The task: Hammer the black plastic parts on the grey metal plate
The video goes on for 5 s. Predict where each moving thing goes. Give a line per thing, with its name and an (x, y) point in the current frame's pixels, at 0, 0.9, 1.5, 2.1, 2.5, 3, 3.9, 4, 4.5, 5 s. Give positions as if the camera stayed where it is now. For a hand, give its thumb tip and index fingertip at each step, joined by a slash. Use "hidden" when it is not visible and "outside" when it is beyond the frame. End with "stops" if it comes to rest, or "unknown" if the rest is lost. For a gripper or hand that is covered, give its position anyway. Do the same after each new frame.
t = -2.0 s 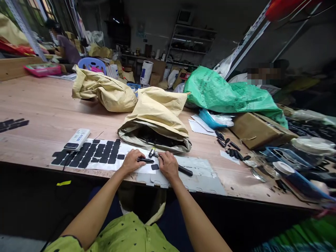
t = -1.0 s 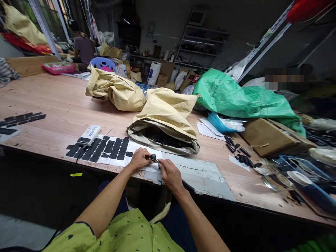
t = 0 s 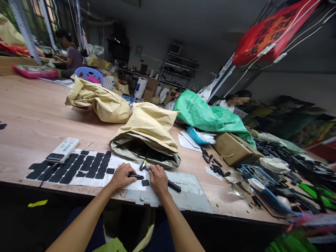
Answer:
small hammer with black grip: (160, 178) (160, 177) (160, 177) (160, 177) (161, 177) (162, 178) (162, 189) (161, 192) (163, 179) (163, 177)
long black plastic part: hidden hidden hidden (132, 148) (139, 176) (138, 176) (138, 177) (138, 176) (139, 179) (143, 195)
left hand: (135, 178)/(136, 176) (126, 230)/(134, 217) (136, 149)/(137, 149) (133, 150)/(134, 148) (138, 179)/(139, 174) (138, 180)/(137, 176) (138, 180)/(139, 176) (138, 179)/(139, 177) (137, 182)/(138, 176) (141, 199)/(143, 195)
right hand: (151, 171)/(148, 168) (151, 171)/(149, 168) (151, 171)/(149, 168) (151, 170)/(149, 168) (151, 170)/(149, 168) (152, 171)/(149, 167) (152, 180)/(148, 174) (152, 182)/(148, 177) (154, 171)/(150, 168) (153, 171)/(151, 168)

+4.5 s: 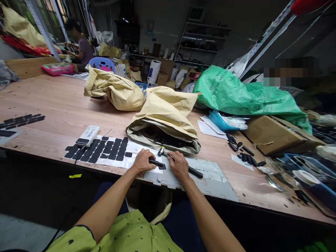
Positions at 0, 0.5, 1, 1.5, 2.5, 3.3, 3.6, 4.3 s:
long black plastic part: (156, 163) (160, 177) (148, 200) hidden hidden hidden hidden hidden
left hand: (154, 165)/(155, 160) (159, 180)/(160, 177) (146, 206)/(151, 200) (164, 156)/(164, 158) (149, 138)/(150, 139) (147, 135)/(150, 132) (146, 134)/(148, 131) (145, 131)/(145, 132)

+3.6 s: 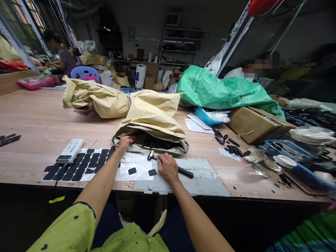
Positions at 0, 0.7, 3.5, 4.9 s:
small hammer with black grip: (170, 165) (170, 165) (171, 165) (166, 183)
left hand: (134, 141)/(136, 138) (132, 138)/(132, 139) (137, 141)/(140, 140) (143, 169)/(144, 167)
right hand: (160, 160)/(158, 157) (160, 160)/(158, 157) (160, 160)/(158, 157) (156, 175)/(154, 172)

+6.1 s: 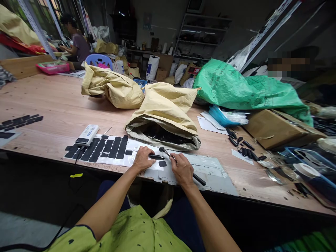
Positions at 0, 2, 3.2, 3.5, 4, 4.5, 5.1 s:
small hammer with black grip: (182, 166) (181, 163) (178, 175) (182, 177) (186, 165) (185, 162) (184, 162)
long black plastic part: hidden hidden (155, 158) (155, 159) (156, 161) (156, 157) (146, 196)
right hand: (173, 157)/(171, 154) (173, 157)/(172, 155) (169, 166)/(166, 161) (171, 167)/(168, 162) (176, 156)/(174, 154) stops

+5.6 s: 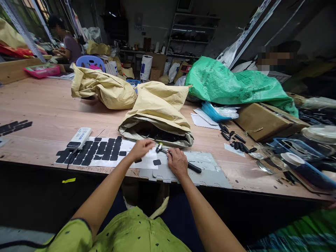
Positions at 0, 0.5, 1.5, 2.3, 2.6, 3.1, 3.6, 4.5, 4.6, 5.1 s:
small hammer with black grip: (178, 159) (178, 159) (170, 167) (175, 171) (176, 159) stops
long black plastic part: hidden hidden (146, 156) (147, 156) (147, 157) (149, 158) (146, 201) hidden hidden hidden
left hand: (154, 144)/(156, 147) (141, 130)/(140, 130) (148, 159)/(149, 155) (148, 159)/(149, 156) (149, 160)/(148, 156) (151, 160)/(152, 160) (148, 205)/(150, 199) unknown
right hand: (169, 153)/(168, 151) (169, 153)/(168, 151) (161, 158)/(158, 155) (164, 160)/(162, 158) (167, 152)/(165, 151) stops

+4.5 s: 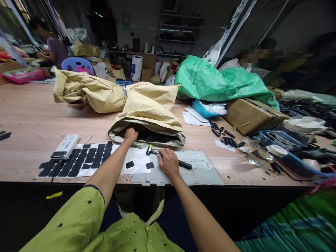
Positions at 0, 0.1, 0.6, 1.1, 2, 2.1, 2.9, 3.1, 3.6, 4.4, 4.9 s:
small hammer with black grip: (169, 158) (169, 158) (169, 159) (169, 163) (166, 171) (167, 173) (170, 160) stops
long black plastic part: hidden hidden (140, 161) (139, 161) (138, 161) (139, 161) (139, 160) (146, 180) hidden hidden hidden
long black plastic part: hidden hidden hidden hidden hidden hidden hidden hidden hidden (136, 135) (139, 161)
right hand: (159, 155)/(159, 153) (159, 155)/(159, 153) (159, 154)/(158, 152) (159, 156)/(157, 153) (156, 163)/(153, 160) (156, 165)/(154, 162) (159, 155)/(159, 153) stops

